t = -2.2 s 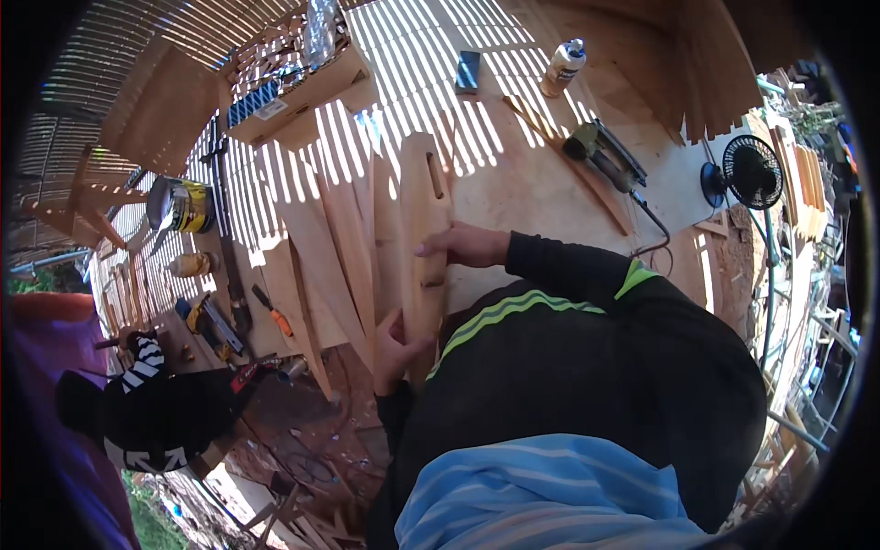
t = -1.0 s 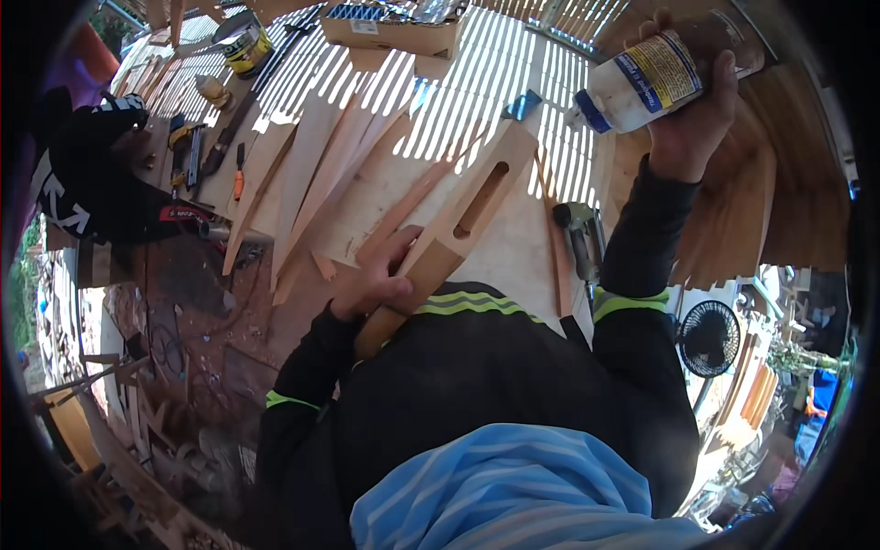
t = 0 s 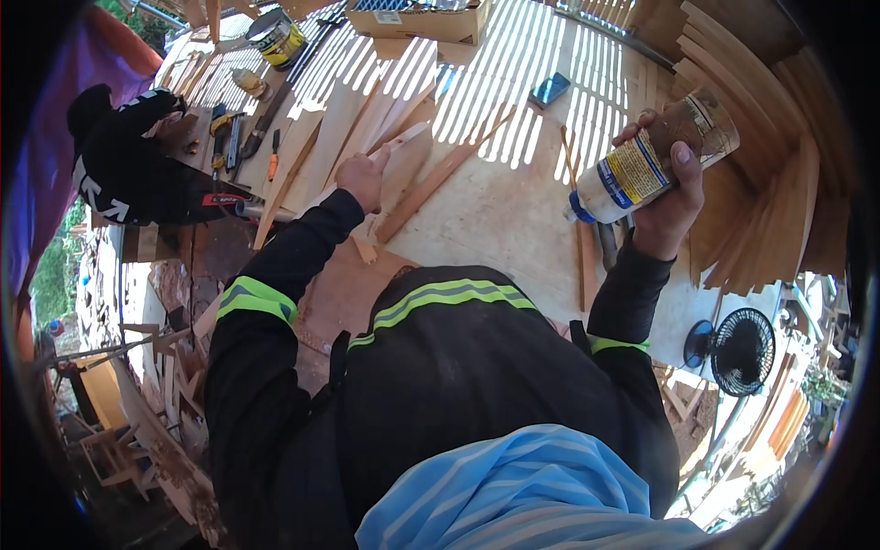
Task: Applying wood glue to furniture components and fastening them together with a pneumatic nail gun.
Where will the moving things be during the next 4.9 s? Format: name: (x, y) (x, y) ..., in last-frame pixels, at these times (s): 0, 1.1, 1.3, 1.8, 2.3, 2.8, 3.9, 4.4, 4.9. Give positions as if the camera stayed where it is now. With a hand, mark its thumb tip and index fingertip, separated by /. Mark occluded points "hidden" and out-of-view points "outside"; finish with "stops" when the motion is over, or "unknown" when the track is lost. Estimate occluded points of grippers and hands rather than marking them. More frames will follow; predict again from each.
wood glue bottle: (652, 159) (310, 20) (244, 56) outside (451, 23) (467, 18) (498, 36) (546, 31) (565, 29)
yellowish mortised wooden leg: (351, 186) (369, 230) (376, 212) (394, 197) (391, 218) (395, 222) (398, 218) (408, 213) (412, 212)
left hand: (374, 208)/(382, 145) (328, 254)/(407, 210) (327, 250)/(406, 213) (345, 230)/(422, 201) (352, 239)/(435, 194) (351, 237)/(449, 188) (352, 236)/(443, 189) (356, 249)/(441, 181) (361, 255)/(442, 180)
right hand: (680, 151)/(650, 116) (144, 49)/outside (178, 91)/(209, 27) outside outside outside outside outside outside

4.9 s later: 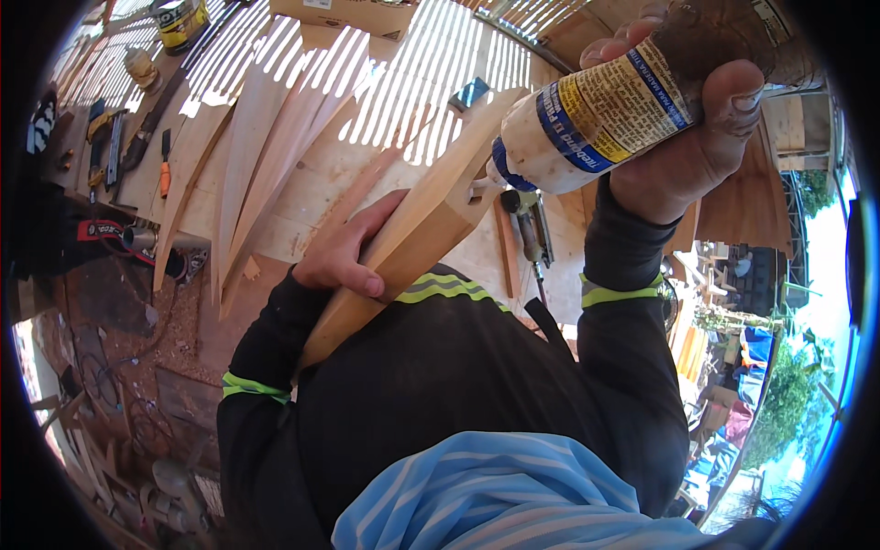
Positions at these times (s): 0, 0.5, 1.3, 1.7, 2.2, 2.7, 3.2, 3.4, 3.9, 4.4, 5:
wood glue bottle: (626, 100) (618, 96) (622, 86) (623, 82) (616, 75) (619, 71) (621, 69) (620, 68) (618, 62) stops
right hand: (781, 136)/(656, 34) (794, 107)/(655, 19) (781, 64)/(669, 3) (753, 59)/(657, 5) (756, 40)/outside (744, 34)/outside (746, 51)/outside (738, 53)/outside (733, 39)/outside (721, 31)/outside (708, 22)/outside

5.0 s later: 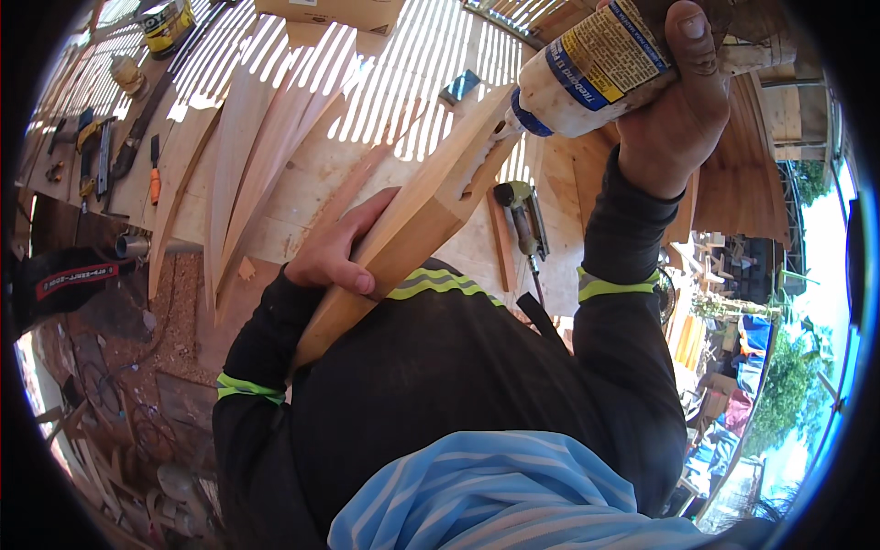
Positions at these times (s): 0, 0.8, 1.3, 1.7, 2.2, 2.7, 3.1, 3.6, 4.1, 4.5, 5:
wood glue bottle: (612, 55) (617, 64) (621, 53) (602, 56) (628, 51) (602, 204) (588, 242) (576, 309) (680, 178) (754, 220) (750, 254)
yellowish mortised wooden leg: (407, 230) (414, 227) (417, 224) (425, 221) (455, 204) (329, 176) (329, 183) stops
pinkish mortised wooden leg: (271, 162) (271, 162) (271, 162) (271, 162) (271, 162) (271, 162) (286, 133) (277, 136) (446, 230) (483, 239) (505, 263)
left hand: (373, 291)/(416, 194) (376, 289)/(415, 195) (378, 287)/(417, 194) (376, 281)/(418, 200) (383, 279)/(404, 189) (331, 187)/(342, 153) (324, 132)/(307, 109) (319, 88)/(304, 67) (433, 279)/(443, 224) (474, 284)/(480, 218) (505, 310)/(498, 228)
right hand: (714, 16)/outside (731, 28)/outside (702, 13)/outside (631, 15)/outside (664, 26)/(674, 15) (644, 193)/(633, 182) (630, 235)/(624, 226) (611, 311)/(607, 300) (744, 175)/(730, 153) (813, 211)/(797, 135) (794, 254)/(788, 186)

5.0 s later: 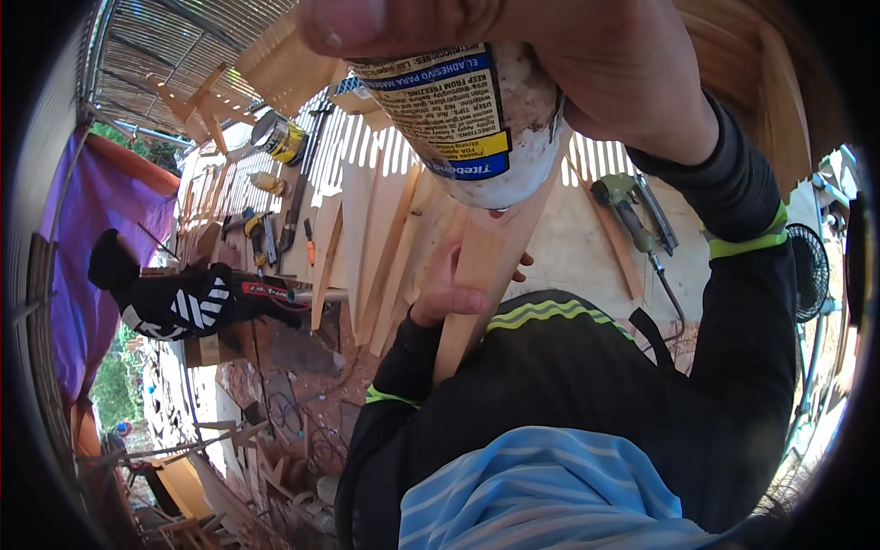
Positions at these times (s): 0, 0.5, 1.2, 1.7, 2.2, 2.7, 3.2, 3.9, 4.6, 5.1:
wood glue bottle: (461, 96) (470, 111) (516, 89) (539, 88) (547, 89) (575, 53) (591, 39) (596, 40) (583, 38) (586, 30)
pinkish mortised wooden leg: (485, 258) (495, 264) (505, 261) (508, 259) (508, 262) (512, 265) (502, 266) (509, 264) stops
left hand: (480, 302)/(514, 228) (487, 305)/(525, 239) (495, 303)/(529, 232) (499, 303)/(533, 235) (502, 298)/(535, 232) (521, 317)/(539, 211) stops
right hand: (354, 32)/outside (354, 62)/(356, 4) (403, 15)/outside outside outside outside outside outside outside outside

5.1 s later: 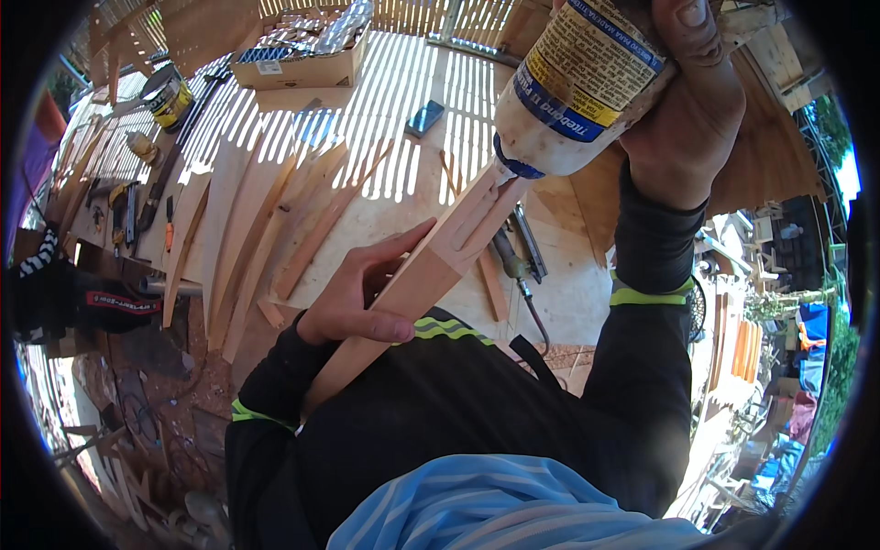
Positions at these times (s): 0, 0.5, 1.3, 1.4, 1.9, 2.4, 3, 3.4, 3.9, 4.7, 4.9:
wood glue bottle: (591, 66) (591, 67) (595, 64) (595, 64) (594, 67) (597, 68) (581, 81) (572, 94) (472, 137) (489, 120) (489, 120)
pinkish mortised wooden leg: (419, 282) (418, 280) (417, 281) (417, 281) (417, 281) (418, 283) (412, 280) (341, 253) (297, 271) (266, 186) (260, 177)
right hand: outside outside outside outside outside outside (585, 8)/outside (615, 60)/(593, 54) (465, 138)/(466, 134) (458, 143)/(447, 141) (390, 83)/(392, 78)

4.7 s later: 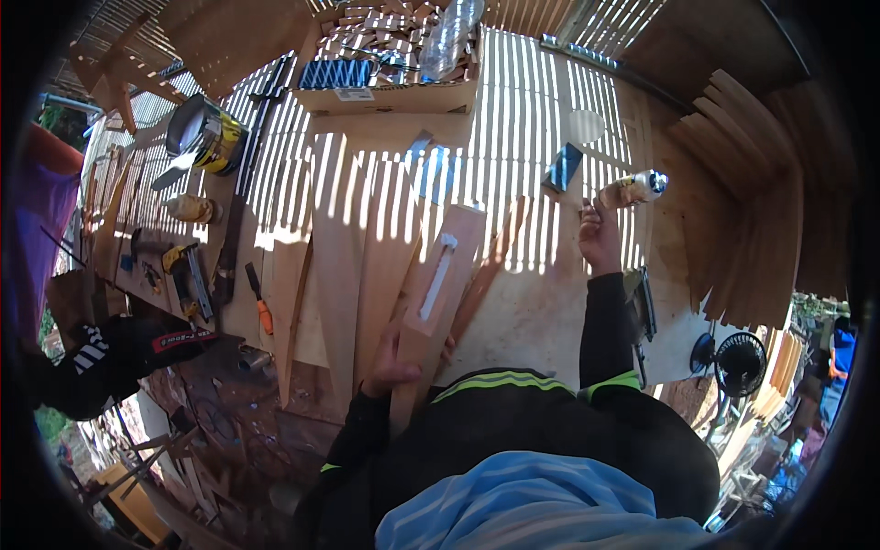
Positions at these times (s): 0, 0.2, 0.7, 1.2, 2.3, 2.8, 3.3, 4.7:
yellowish mortised wooden leg: (461, 289) (461, 289) (461, 289) (461, 289) (461, 289) (461, 289) (461, 289) (437, 297)
pinkish mortised wooden leg: (429, 319) (411, 298) (379, 301) (378, 298) (593, 418) (619, 442) (611, 435) (663, 358)
small wooden tenon: hidden hidden hidden (476, 34) (659, 417) (675, 457) (667, 432) (696, 311)
left hand: (413, 371)/(442, 324) (393, 346)/(428, 310) (360, 334)/(401, 304) (376, 325)/(378, 264) (593, 449)/(573, 393) (610, 476)/(612, 410) (608, 470)/(604, 395) (447, 295)/(450, 256)
right hand: (598, 203)/(586, 198) (543, 143)/(535, 124) (388, 32)/(392, 21) (487, 32)/(493, 31) (660, 435)/(671, 390) (685, 475)/(672, 426) (682, 448)/(655, 405) (655, 400)/(633, 375)

